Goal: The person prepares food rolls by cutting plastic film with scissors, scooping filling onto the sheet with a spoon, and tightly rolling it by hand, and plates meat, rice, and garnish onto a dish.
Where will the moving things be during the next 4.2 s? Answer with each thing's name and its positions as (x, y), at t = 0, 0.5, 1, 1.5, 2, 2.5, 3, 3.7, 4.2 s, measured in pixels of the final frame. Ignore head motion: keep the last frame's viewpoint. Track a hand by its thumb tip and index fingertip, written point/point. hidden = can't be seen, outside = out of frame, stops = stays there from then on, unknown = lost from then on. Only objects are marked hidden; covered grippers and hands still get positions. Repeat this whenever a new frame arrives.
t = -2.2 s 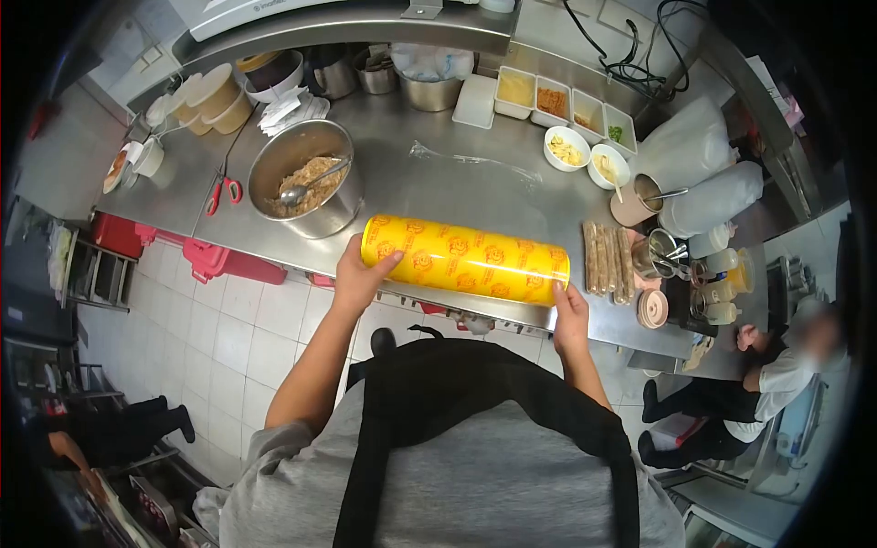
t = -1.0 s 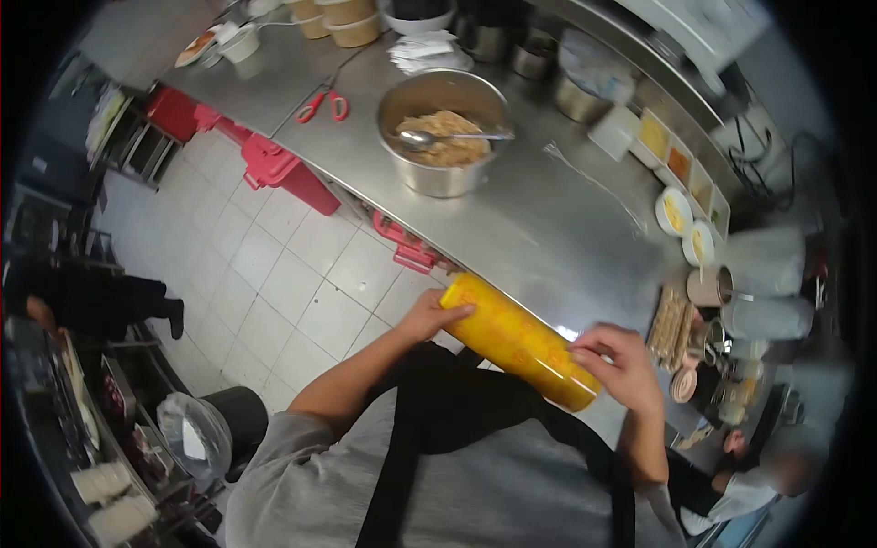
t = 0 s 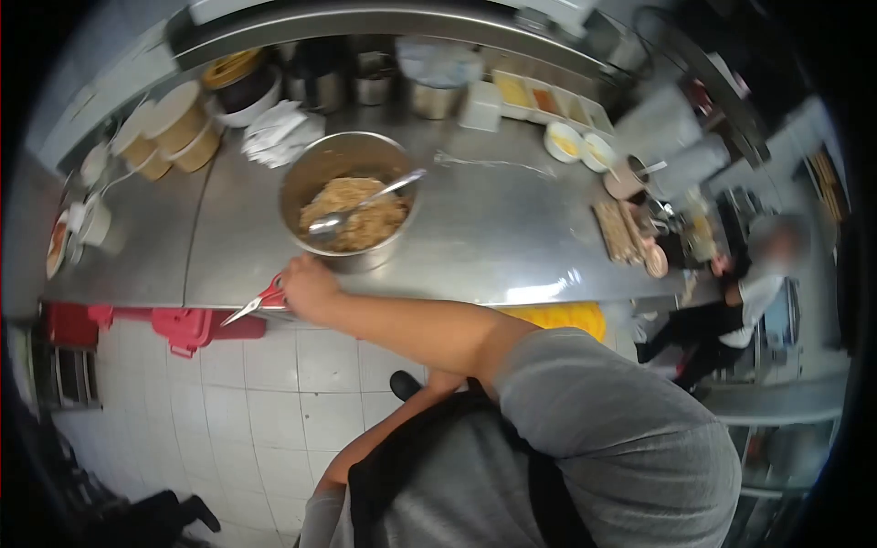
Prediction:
yellow roll of plastic film: (551, 321) (512, 327) (505, 340) (507, 340) (512, 339) (512, 341) (504, 359) (153, 378) (166, 200)
red-handled scissors: (260, 300) (466, 392) (619, 316) (602, 312) (570, 307) (596, 304) (495, 321) (300, 317) (244, 237)
left hand: (475, 358)/(471, 343) (464, 356)/(459, 343) (468, 352)/(462, 343) (469, 354)/(459, 342) (473, 357)/(464, 345) (476, 358)/(467, 346) (491, 371)/(475, 358) (129, 381)/(86, 362) (143, 148)/(122, 125)
right hand: (296, 296)/(292, 281) (507, 396)/(485, 384) (638, 327)/(635, 326) (618, 323)/(618, 316) (585, 320)/(589, 310) (615, 314)/(617, 307) (511, 339)/(520, 322) (314, 330)/(308, 321) (252, 279)/(236, 259)

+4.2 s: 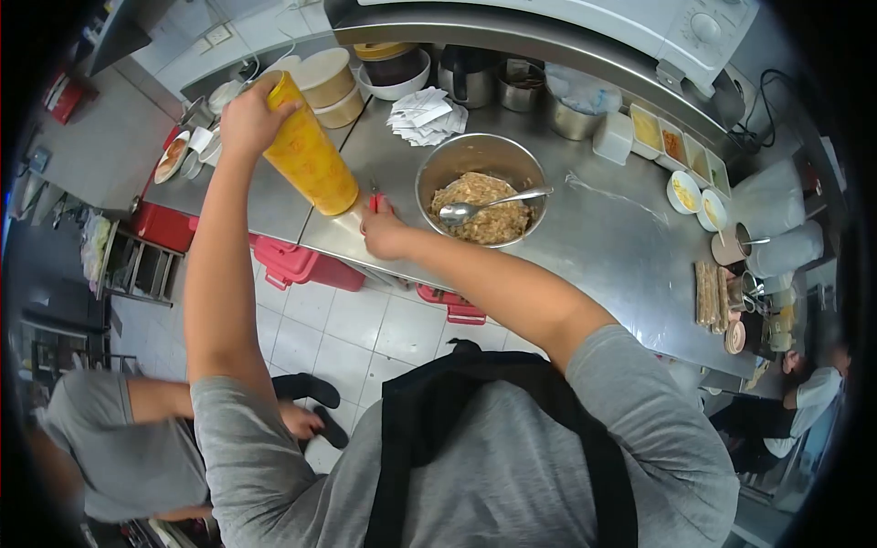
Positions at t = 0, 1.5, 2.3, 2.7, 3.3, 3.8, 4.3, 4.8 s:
steel pot of filling: (481, 190) (498, 204) (478, 194) stops
metal spoon: (489, 204) (522, 232) (516, 194) (504, 189) (503, 233) (521, 188) (650, 271) (654, 289)
scoop of brown filling: hidden hidden hidden hidden hidden (468, 166) (630, 271) (630, 275)
left hand: (296, 103)/(275, 77) (469, 242)/(462, 245) (453, 232)/(447, 237) (455, 233)/(447, 238) (455, 235)/(448, 238) (440, 251)/(450, 258) (552, 297)/(546, 295) (559, 290)/(560, 279)
right hand: (374, 240)/(364, 219) (566, 234)/(553, 232) (538, 196)/(530, 196) (524, 197)/(517, 194) (521, 247)/(515, 243) (561, 192)/(548, 191) (681, 298)/(676, 289) (675, 312)/(672, 306)

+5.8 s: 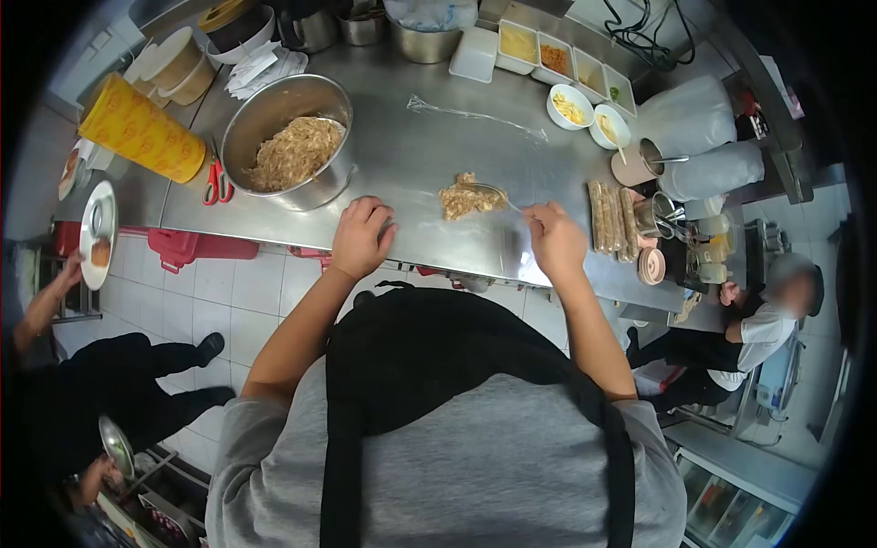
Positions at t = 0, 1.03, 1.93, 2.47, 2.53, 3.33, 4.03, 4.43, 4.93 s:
metal spoon: (499, 195) (512, 174) (493, 179) (317, 71) (302, 114) (182, 153) (168, 163) hidden hidden
round white plate: (99, 234) (99, 234) (99, 234) (99, 234) (99, 234) (128, 166) (104, 179) (99, 186) (106, 188)
piece of pork belly: (101, 252) (101, 252) (101, 252) (101, 252) (101, 252) (131, 178) (105, 180) (92, 172) (92, 179)
round metal rice mold: (99, 216) (99, 216) (99, 216) (99, 216) (99, 216) (123, 152) (98, 169) (95, 194) (109, 199)
flat metal mold disc: hidden hidden hidden hidden hidden (140, 143) (129, 158) (118, 188) (122, 195)
left hand: (394, 227)/(391, 215) (393, 228)/(391, 215) (392, 229)/(389, 216) (257, 270)/(242, 263) (212, 267)/(198, 265) (114, 159)/(115, 150) (113, 195)/(114, 198) (103, 203)/(106, 206) (102, 200)/(101, 193)
right hand: (534, 219)/(529, 216) (550, 198)/(545, 194) (529, 183)/(524, 180) (375, 93)/(347, 76) (363, 115)/(338, 101) (207, 183)/(202, 177) (127, 201)/(140, 196) (123, 210)/(132, 204) (130, 186)/(128, 169)

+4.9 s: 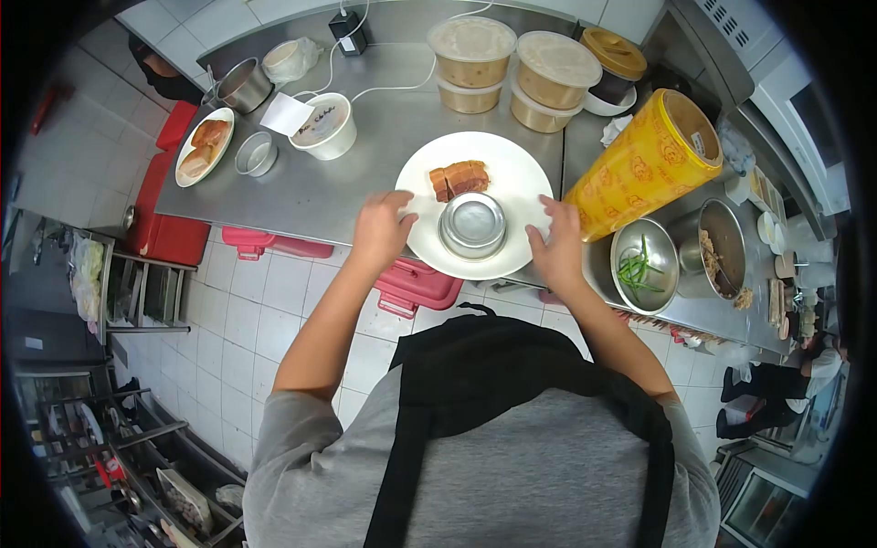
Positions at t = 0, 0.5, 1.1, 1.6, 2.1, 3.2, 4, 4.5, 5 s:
round metal rice mold: (473, 225) (472, 224) (473, 223) (517, 181) (539, 225) (360, 193) stops
flat metal mold disc: (473, 222) (473, 222) (474, 221) (474, 225) (485, 211) (366, 197) stops
bunch of green beans: (634, 270) (634, 270) (634, 270) (634, 270) (634, 270) (631, 273) (625, 271) (638, 265) (482, 225)
left hand: (413, 214)/(408, 201) (442, 187)/(442, 171) (448, 252)/(459, 233) (462, 216)/(452, 177) (477, 228)/(474, 208) (342, 190)/(337, 191) (353, 217)/(335, 199) (352, 225)/(335, 205) (345, 241)/(324, 221)
right hand: (533, 223)/(541, 198) (498, 186)/(497, 183) (482, 257)/(482, 241) (534, 187)/(527, 164) (572, 224)/(564, 232) (648, 255)/(654, 256) (635, 283)/(642, 277) (653, 278)/(661, 275) (506, 243)/(508, 227)

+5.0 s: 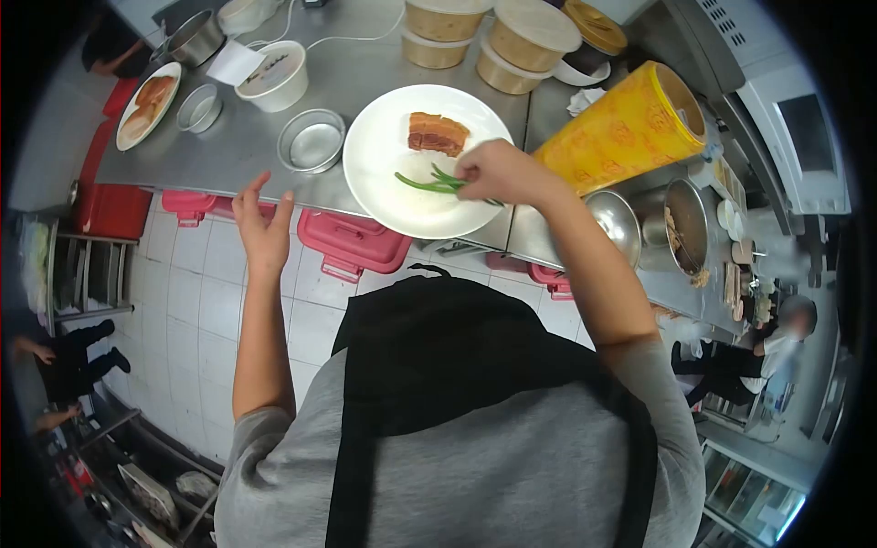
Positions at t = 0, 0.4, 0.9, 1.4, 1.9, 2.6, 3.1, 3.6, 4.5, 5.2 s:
round white plate: (428, 162) (428, 162) (428, 162) (428, 162) (429, 162) (429, 166) (430, 167) (429, 210) (654, 386) (707, 433)
piece of pork belly: (437, 134) (437, 134) (437, 134) (437, 134) (437, 134) (437, 134) (433, 139) (426, 178) (665, 369) (711, 431)
round metal rice mold: (312, 141) (312, 141) (312, 141) (312, 141) (312, 141) (312, 141) (311, 141) (287, 182) (580, 336) (720, 369)
flat metal mold disc: (314, 145) (314, 145) (314, 145) (314, 145) (314, 145) (314, 145) (312, 145) (289, 184) (576, 338) (717, 370)
bunch of green beans: (438, 182) (429, 176) (415, 174) (417, 177) (418, 179) (418, 179) (429, 184) (409, 227) (638, 391) (700, 434)
left hand: (289, 196)/(266, 174) (271, 220)/(245, 198) (281, 213)/(250, 190) (304, 210)/(277, 187) (376, 200)/(365, 191) (363, 207)/(355, 201) (297, 162)/(287, 168) (280, 212)/(274, 203) (578, 340)/(578, 340) (725, 366)/(724, 366)
right hand: (467, 199)/(470, 183) (446, 179)/(442, 164) (440, 181)/(439, 169) (461, 177)/(454, 169) (601, 252)/(601, 248) (437, 181)/(435, 172) (487, 225)/(478, 248) (467, 271)/(452, 276) (650, 438)/(643, 429) (695, 448)/(691, 445)

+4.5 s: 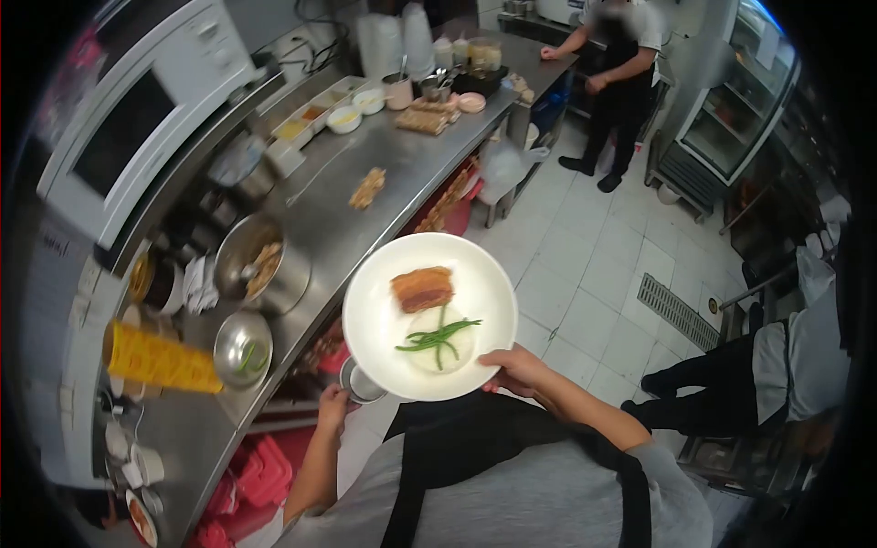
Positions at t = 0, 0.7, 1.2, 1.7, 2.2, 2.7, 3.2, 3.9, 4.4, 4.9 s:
round white plate: (430, 316) (631, 162) (586, 78) (519, 50) (482, 37) stops
piece of pork belly: (422, 289) (632, 157) (582, 74) (514, 48) (477, 37) stops
round metal rice mold: (360, 379) (529, 144) (547, 91) (533, 48) (526, 28) outside hidden hidden hidden hidden
flat metal mold disc: (364, 382) (531, 146) (549, 92) (534, 48) (526, 29) hidden hidden hidden hidden hidden
bunch of green beans: (437, 337) (629, 177) (587, 84) (521, 52) (486, 37) stops
left hand: (350, 391)/(349, 391) (519, 138)/(516, 140) (539, 84)/(538, 85) (527, 43)/(527, 44) (523, 25)/(520, 26) (527, 35)/(521, 36) (531, 57)/(523, 54) (523, 84)/(513, 77) stops
right hand: (482, 358)/(473, 358) (644, 191)/(638, 196) (605, 88)/(602, 92) (538, 50)/(538, 54) (531, 20)/(524, 24) outside (503, 19)/(500, 18) (488, 44)/(485, 45) (423, 67)/(423, 67) (435, 55)/(435, 56)

